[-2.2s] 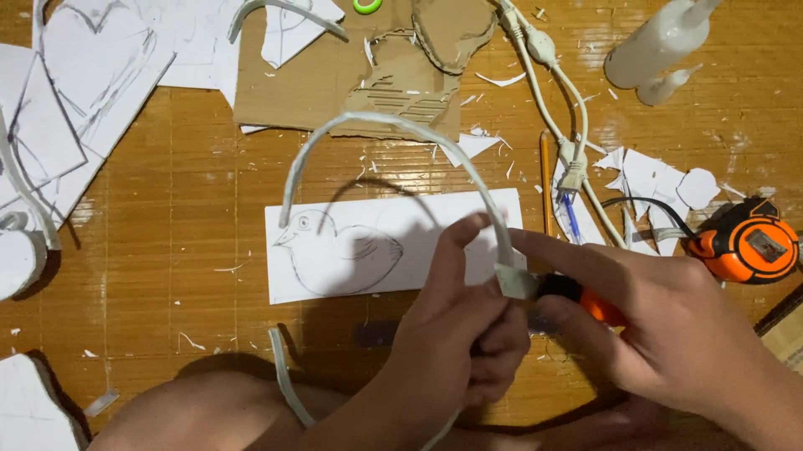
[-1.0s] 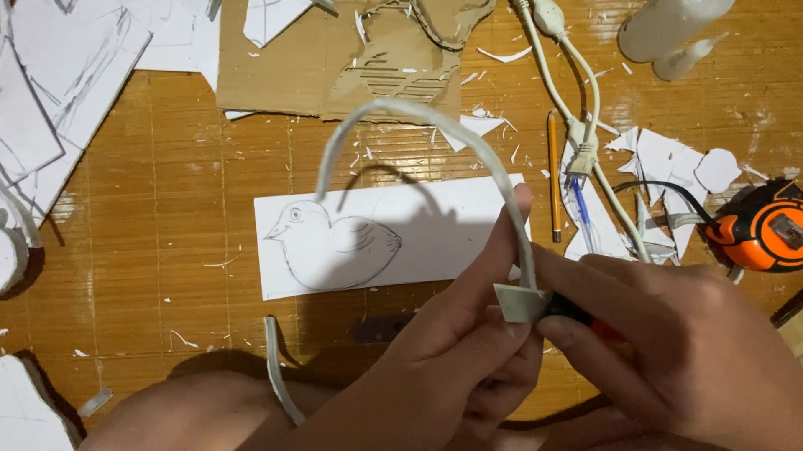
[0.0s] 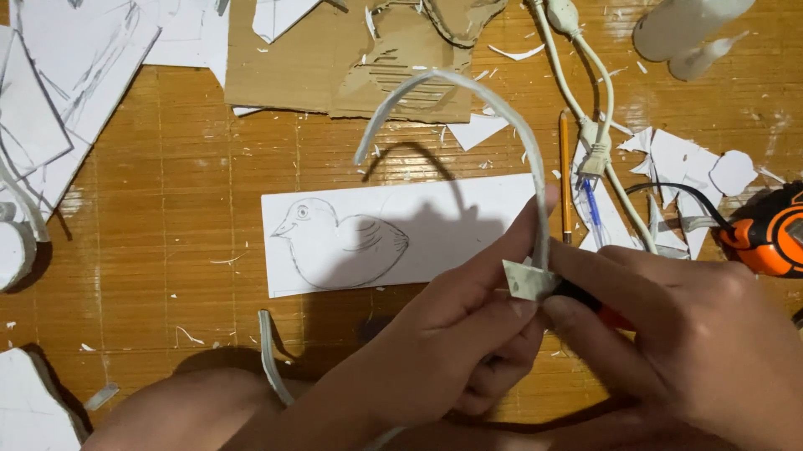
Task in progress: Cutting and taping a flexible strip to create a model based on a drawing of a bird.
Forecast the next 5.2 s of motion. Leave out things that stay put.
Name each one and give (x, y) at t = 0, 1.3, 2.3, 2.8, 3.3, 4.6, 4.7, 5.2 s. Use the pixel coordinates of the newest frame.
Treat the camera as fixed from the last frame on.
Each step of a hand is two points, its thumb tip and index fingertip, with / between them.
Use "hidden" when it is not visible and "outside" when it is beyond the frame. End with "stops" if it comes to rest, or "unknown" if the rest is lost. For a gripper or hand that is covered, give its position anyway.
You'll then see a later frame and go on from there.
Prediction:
long flexible white strip: (542, 238) (529, 203) (541, 208) (538, 203) (483, 215) (407, 181) (407, 174) (407, 149)
orange utility knife: (602, 311) (575, 271) (588, 277) (589, 272) (609, 238) (587, 267) (584, 267) (603, 256)
white board with bird drawing: (401, 233) (401, 233) (401, 233) (401, 233) (401, 233) (401, 233) (401, 233) (415, 205)
left hand: (532, 309)/(558, 195) (510, 266)/(541, 184) (525, 269)/(558, 179) (525, 252)/(555, 171) (476, 209)/(497, 163) (458, 214)/(416, 231) (438, 245)/(403, 214) (424, 189)/(409, 171)
right hand: (567, 312)/(551, 264) (541, 276)/(520, 246) (547, 286)/(538, 243) (550, 278)/(534, 243) (583, 249)/(555, 213) (573, 282)/(565, 254) (565, 285)/(561, 246) (580, 268)/(576, 258)

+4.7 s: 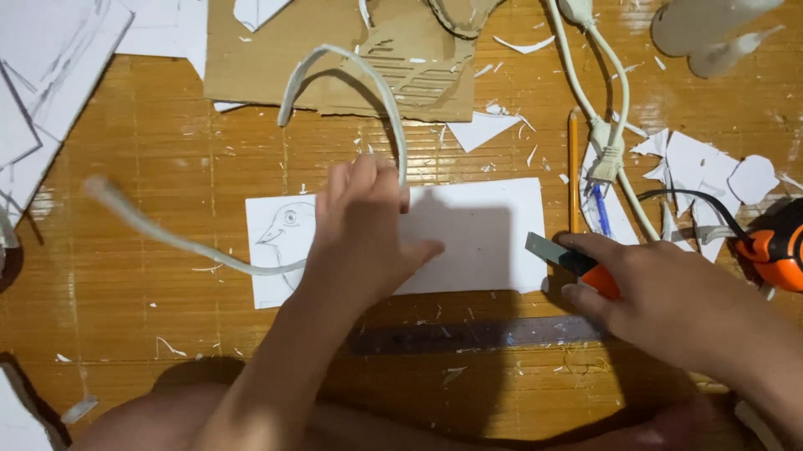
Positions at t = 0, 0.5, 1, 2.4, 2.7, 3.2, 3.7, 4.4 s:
long flexible white strip: (403, 173) (403, 148) (390, 149) (380, 142) (381, 145) (379, 147) (379, 146) (380, 153)
orange utility knife: (595, 276) (616, 264) (565, 294) (523, 251) (520, 274) (531, 282) (533, 254) (585, 277)
white board with bird drawing: (408, 241) (410, 212) (399, 182) (395, 169) stops
left hand: (436, 250)/(398, 217) (421, 192)/(405, 173) (387, 163)/(389, 188) (374, 167)/(384, 155) (380, 173)/(383, 177) (387, 168)/(382, 180) (387, 162)/(383, 179) (388, 171)/(386, 180)
right hand: (573, 296)/(570, 252) (590, 278)/(586, 265) (588, 336)/(540, 292) (549, 294)/(523, 250) (539, 306)/(499, 259) (558, 313)/(520, 272) (561, 290)/(531, 244) (624, 308)/(590, 273)

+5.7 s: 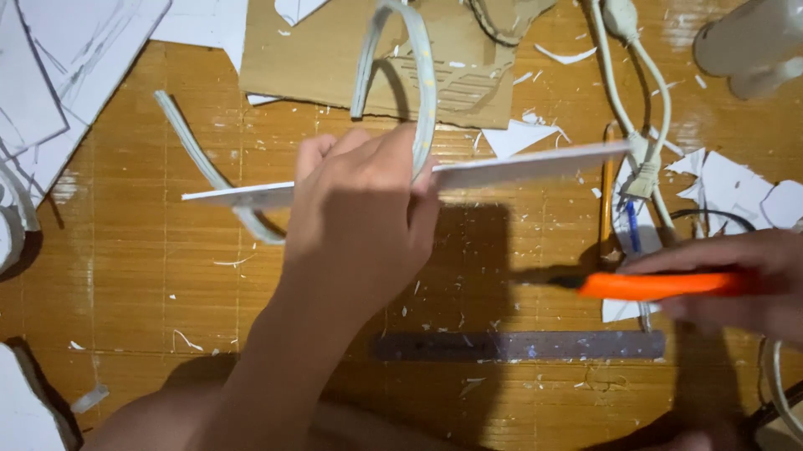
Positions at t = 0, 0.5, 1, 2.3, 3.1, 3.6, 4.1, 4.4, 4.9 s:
long flexible white strip: (422, 150) (455, 164) (493, 163) (483, 398) (299, 373) (287, 357) (294, 353) (317, 352) (303, 348)
orange utility knife: (634, 286) (689, 245) outside (604, 245) (745, 211) (701, 217) (701, 212) (702, 219) (680, 224)
white board with bird drawing: (439, 175) (466, 261) (448, 231) stops
left hand: (430, 168)/(425, 175) (442, 215)/(435, 213) (496, 183)/(519, 199) (490, 176)/(519, 183) (552, 234)/(554, 261) (575, 295)/(556, 307) (598, 286)/(591, 318) (624, 325)/(598, 322) (625, 342)/(606, 317)

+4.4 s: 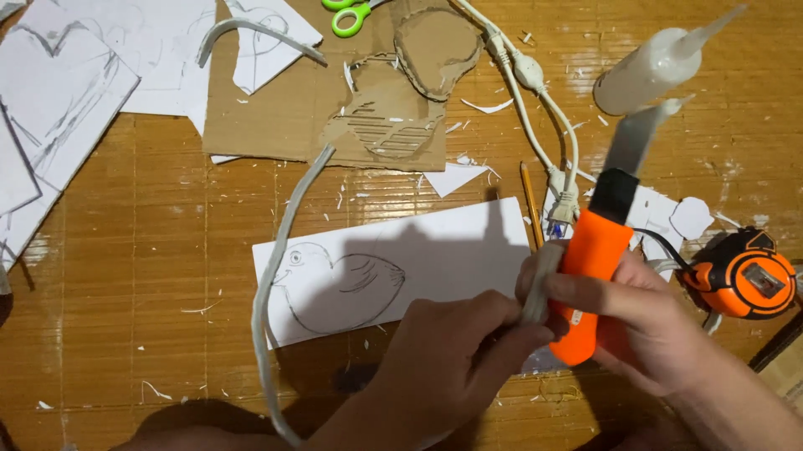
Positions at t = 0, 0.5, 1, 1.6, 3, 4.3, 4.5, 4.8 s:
long flexible white strip: (270, 395) (258, 393) (270, 383) (279, 393) (293, 384) (284, 372) (277, 372) (264, 374)
orange utility knife: (598, 244) (590, 249) (577, 265) (573, 263) (602, 235) (633, 281) (656, 300) (635, 300)
left hand: (539, 342)/(521, 342) (542, 358)/(527, 337) (542, 377)/(536, 269) (432, 270)/(496, 264) (445, 260)/(496, 333) (518, 336)/(515, 365) (520, 334)/(518, 355) (518, 334)/(516, 354)
right hand: (563, 290)/(540, 296) (568, 269)/(535, 286) (555, 268)/(510, 261) (513, 294)/(510, 304) (587, 234)/(536, 253) (600, 313)/(567, 294) (584, 367)/(559, 307) (556, 354)/(553, 319)

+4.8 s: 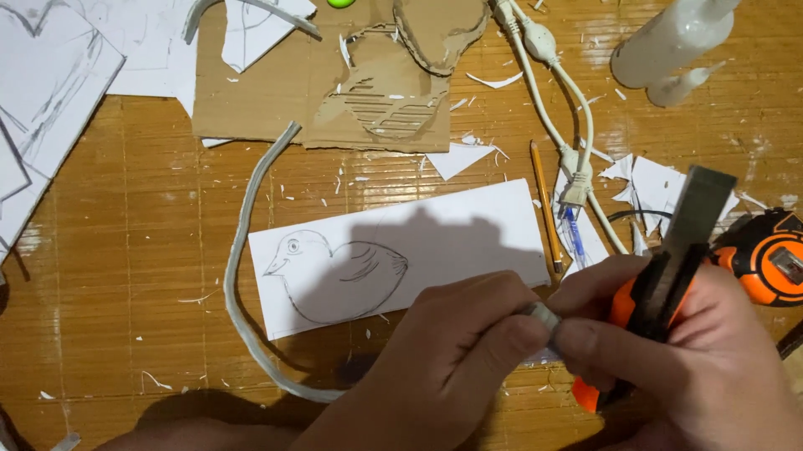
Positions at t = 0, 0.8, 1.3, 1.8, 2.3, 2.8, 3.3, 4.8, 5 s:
long flexible white strip: (266, 366) (294, 367) (264, 372) (252, 372) (247, 371) (259, 366) (259, 362) (274, 354) (275, 354)
orange utility knife: (657, 291) (626, 259) (668, 245) (618, 282) (587, 300) stops
left hand: (533, 330)/(530, 349) (486, 264)/(563, 304) (545, 327)/(538, 361) (495, 279)/(525, 236) (506, 308)/(542, 260) (512, 301)/(547, 266) (510, 301)/(546, 249) (507, 294)/(533, 294) (506, 293)/(530, 273)
right hand: (569, 346)/(567, 310) (601, 268)/(563, 256) (587, 283)/(582, 265) (597, 294)/(554, 249) (549, 318)/(548, 260) (548, 318)/(543, 264) (551, 319)/(546, 262) (554, 318)/(554, 266) (553, 317)/(551, 265)

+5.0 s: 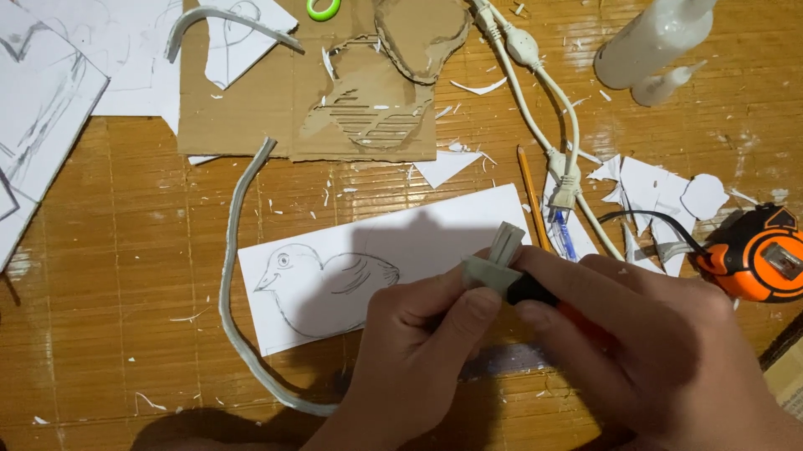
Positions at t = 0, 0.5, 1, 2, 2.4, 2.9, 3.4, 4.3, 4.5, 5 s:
orange utility knife: (567, 309) (565, 310) (564, 310) (596, 291) (579, 269) (573, 294) (573, 295) (578, 303) (576, 304) (568, 302)
left hand: (486, 300)/(511, 278) (487, 300)/(505, 269) (486, 300)/(507, 282) (459, 275)/(491, 219) (470, 268)/(489, 303) (478, 278)/(503, 307) (502, 314)/(517, 316) (496, 307)/(502, 334) (492, 306)/(508, 326) (492, 298)/(522, 276)
right hand: (533, 322)/(530, 270) (529, 324)/(526, 274) (524, 325)/(529, 273) (585, 256)/(532, 240) (559, 288)/(536, 250) (544, 307)/(528, 252) (538, 317)/(538, 247) (533, 322)/(535, 218) (531, 328)/(532, 219) (523, 322)/(531, 221)

